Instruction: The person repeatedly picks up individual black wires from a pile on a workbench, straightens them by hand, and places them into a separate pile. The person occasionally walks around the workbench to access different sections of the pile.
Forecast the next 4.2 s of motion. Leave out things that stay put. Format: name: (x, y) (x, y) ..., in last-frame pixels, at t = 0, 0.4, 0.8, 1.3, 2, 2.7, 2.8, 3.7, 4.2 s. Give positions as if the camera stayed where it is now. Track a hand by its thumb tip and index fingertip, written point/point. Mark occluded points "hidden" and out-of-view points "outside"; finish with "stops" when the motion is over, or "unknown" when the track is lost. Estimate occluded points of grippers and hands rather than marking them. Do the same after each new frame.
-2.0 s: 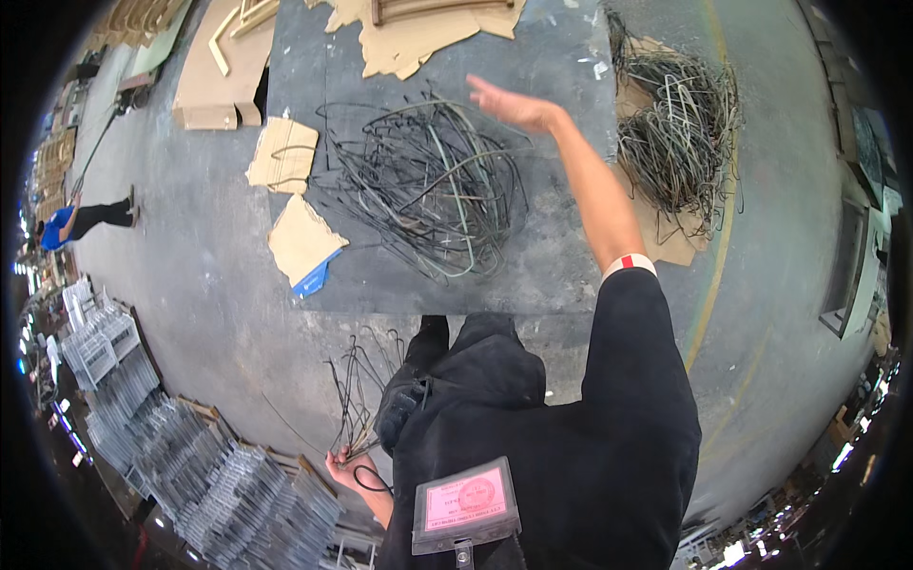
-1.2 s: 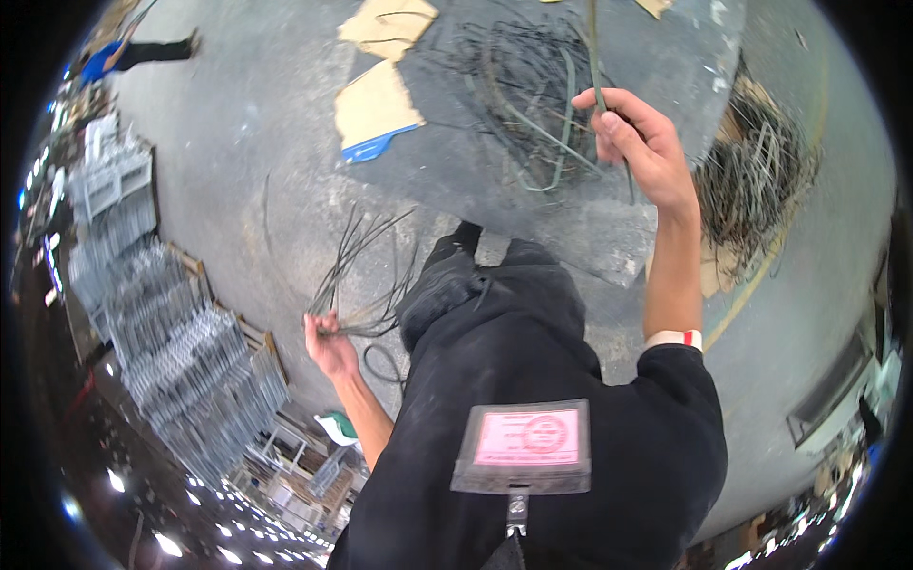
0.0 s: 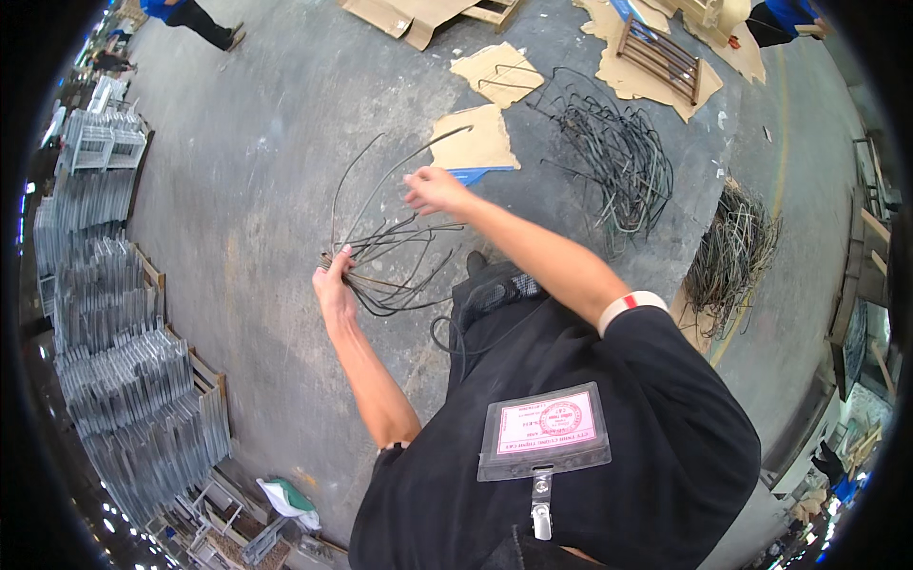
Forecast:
bundle of bent wire hooks: (379, 259) (351, 269) (345, 281) (309, 246) (411, 158) (445, 184) (441, 185) (443, 199) (445, 205)
left hand: (352, 254)/(348, 260) (346, 272)/(345, 280) (307, 265)/(311, 279) (294, 278)/(300, 309) (394, 174)/(393, 198) (419, 212)/(427, 218) (418, 216)/(426, 223) (407, 220)/(416, 236) (404, 219)/(417, 235)
right hand: (408, 177)/(409, 188) (526, 192)/(522, 197) (478, 193)/(480, 178) (334, 183)/(313, 155) (432, 146)/(451, 126) (479, 169)/(492, 162) (474, 171)/(488, 164) (486, 186)/(494, 175) (481, 188)/(487, 181)

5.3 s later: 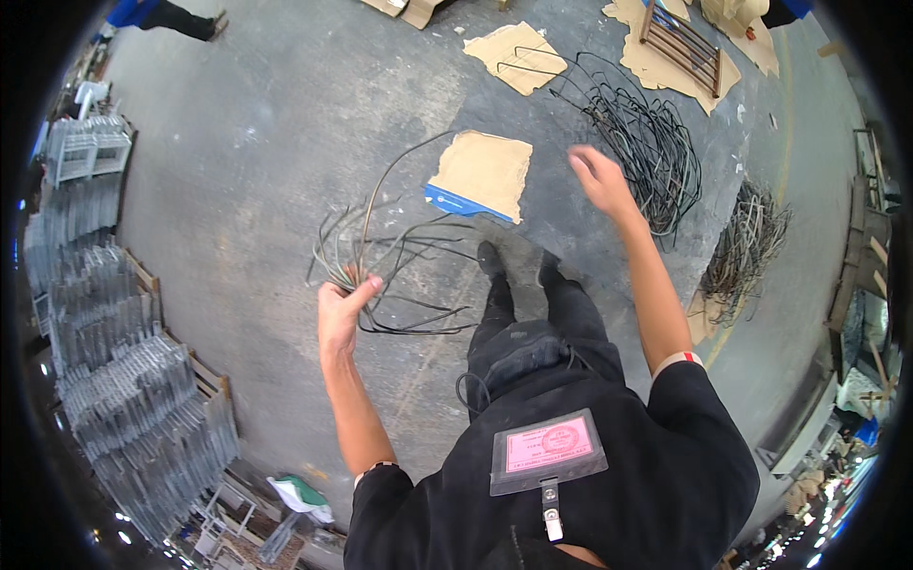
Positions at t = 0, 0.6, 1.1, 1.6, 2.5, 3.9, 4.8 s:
bundle of bent wire hooks: (382, 256) (345, 284) (371, 287) (383, 311) (399, 295) (397, 307) (396, 314)
left hand: (375, 278)/(370, 282) (273, 299)/(283, 298) (300, 346)/(314, 324) (347, 353)/(357, 326) (336, 351)/(353, 336) (364, 321)/(379, 319) (349, 316)/(375, 311)
right hand: (575, 162)/(573, 154) (551, 256)/(549, 247) (376, 381)/(357, 325) (398, 366)/(380, 329) (387, 351)/(384, 335) (418, 259)/(420, 254) (407, 296)/(411, 290)

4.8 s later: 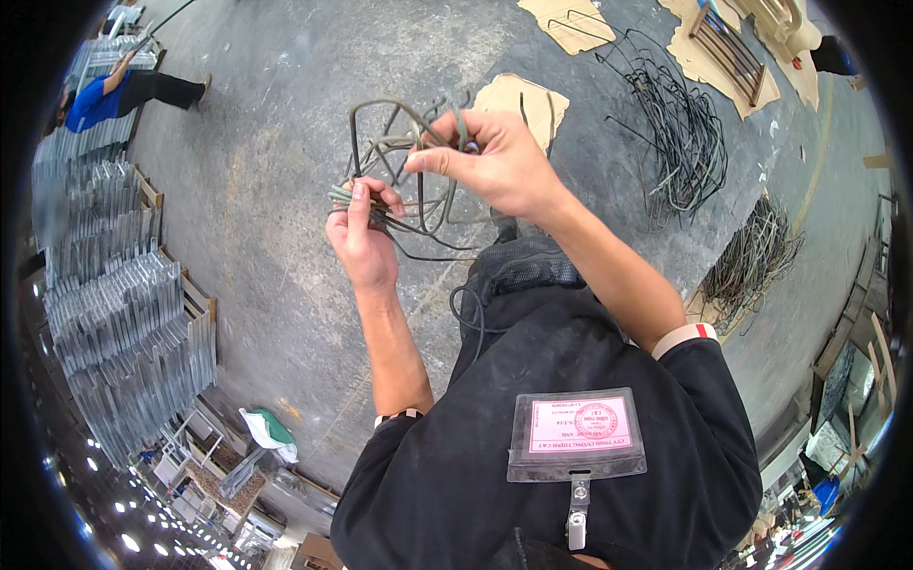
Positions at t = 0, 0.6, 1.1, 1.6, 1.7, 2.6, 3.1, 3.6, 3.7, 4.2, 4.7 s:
bundle of bent wire hooks: (402, 188) (424, 178) (448, 179) (488, 188) (497, 183) (610, 133) outside outside outside outside outside
long black wire hook: hidden hidden hidden hidden hidden hidden (788, 79) outside outside hidden hidden
left hand: (355, 188)/(381, 190) (399, 177)/(430, 170) (421, 196)/(442, 190) (416, 187)/(430, 185) (416, 182)/(429, 182) (590, 73)/(594, 93) outside outside outside outside unknown
right hand: (418, 163)/(423, 162) (424, 195)/(427, 175) (459, 215)/(461, 200) (568, 197)/(567, 174) (649, 181)/(651, 169) (714, 183)/(716, 180) (796, 94)/(786, 89) (750, 4)/(744, 5) outside unknown

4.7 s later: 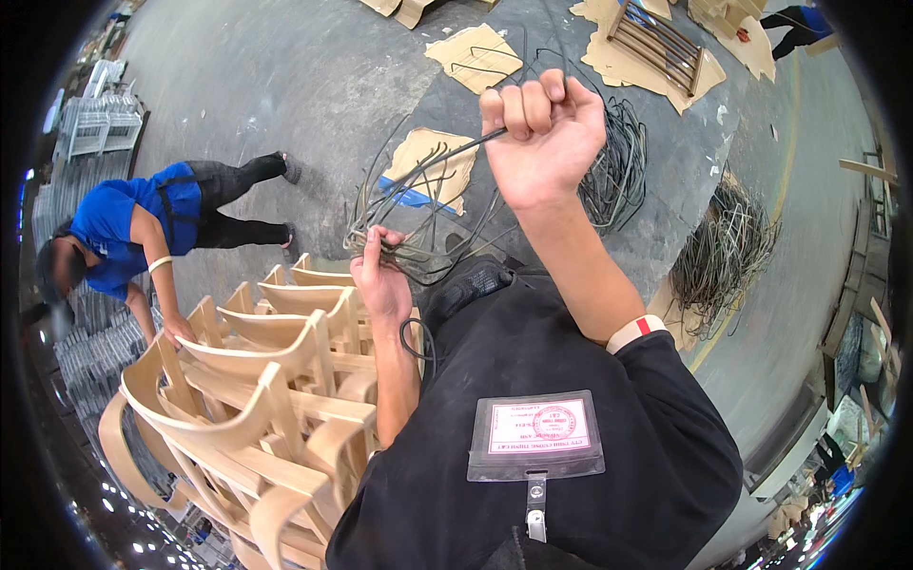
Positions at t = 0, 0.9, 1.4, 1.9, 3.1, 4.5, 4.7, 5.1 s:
bundle of bent wire hooks: (408, 228) (320, 289) (341, 322) (296, 260) (300, 242) (302, 248) (305, 241) (315, 232)
small black U-shaped wire hook: (488, 60) (488, 60) (423, 118) (485, 202) (583, 297) (550, 194) hidden hidden
tangled pile of dark wire hooks: (611, 162) (611, 162) (611, 162) (611, 162) (532, 188) (516, 192) (523, 185) (531, 186)
left hand: (363, 233)/(382, 231) (268, 324)/(278, 327) (285, 359)/(295, 361) (249, 289)/(255, 294) (247, 261)/(254, 267) (259, 267)/(264, 271) (267, 254)/(272, 259) (277, 236)/(281, 244)
right hand: (566, 78)/(555, 100) (400, 156)/(410, 149) (421, 102)/(448, 86) (481, 183)/(500, 182) (584, 275)/(568, 259) (535, 200)/(526, 194) (502, 224)/(519, 222) (432, 206)/(475, 194)

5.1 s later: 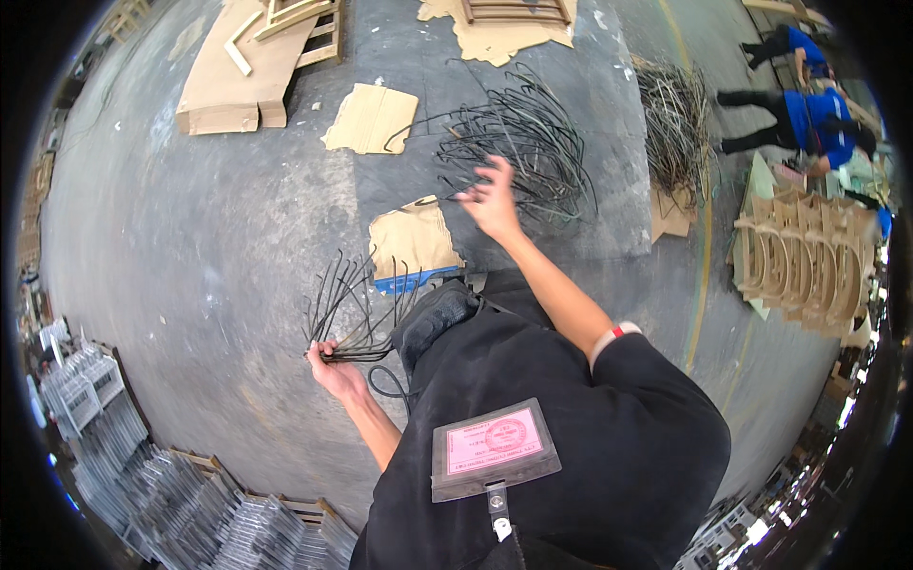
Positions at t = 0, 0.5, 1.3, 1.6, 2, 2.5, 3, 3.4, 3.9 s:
bundle of bent wire hooks: (351, 313) (357, 320) (387, 359) (378, 360) (358, 369) (374, 353) (403, 343) (413, 358) (419, 377)
left hand: (310, 346)/(321, 353) (314, 359)/(322, 363) (348, 417)/(360, 421) (341, 414)/(352, 417) (331, 416)/(342, 419) (336, 406)/(347, 410) (369, 406)/(380, 408) (387, 422)/(399, 423) (404, 443)/(414, 442)
right hand: (459, 198)/(490, 158) (500, 214)/(500, 208) (475, 167)/(477, 164) (478, 171)/(482, 163) (475, 141)/(478, 152) (491, 177)/(498, 188) (512, 198)/(512, 200) (502, 197)/(506, 197) (426, 225)/(454, 223)

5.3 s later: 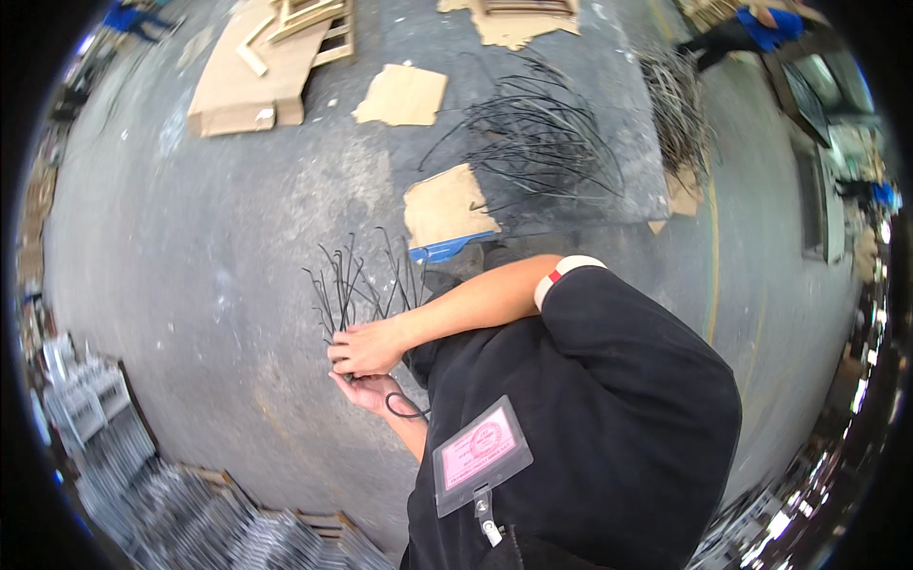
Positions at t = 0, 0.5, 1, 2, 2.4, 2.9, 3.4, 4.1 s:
bundle of bent wire hooks: (359, 302) (389, 324) (414, 334) (545, 363) (567, 394) (577, 377) (587, 358) (608, 351)
pale green bent wire hook: hidden hidden (559, 147) (585, 189) (604, 200) hidden hidden hidden
pale green bent wire hook: hidden hidden (557, 89) (557, 89) (557, 89) (557, 89) (540, 75) (587, 162)
left hand: (330, 375)/(337, 349) (346, 377)/(364, 368) (378, 396)/(388, 389) (531, 422)/(539, 414) (566, 447)/(573, 439) (590, 442)/(592, 434) (601, 423)/(605, 415) (622, 408)/(631, 403)
right hand: (363, 378)/(338, 369) (540, 132)/(538, 134) (600, 190)/(603, 166) (630, 159)/(627, 167) (613, 183)/(607, 200) (639, 148)/(639, 141) (563, 66)/(561, 73) (618, 172)/(610, 163)

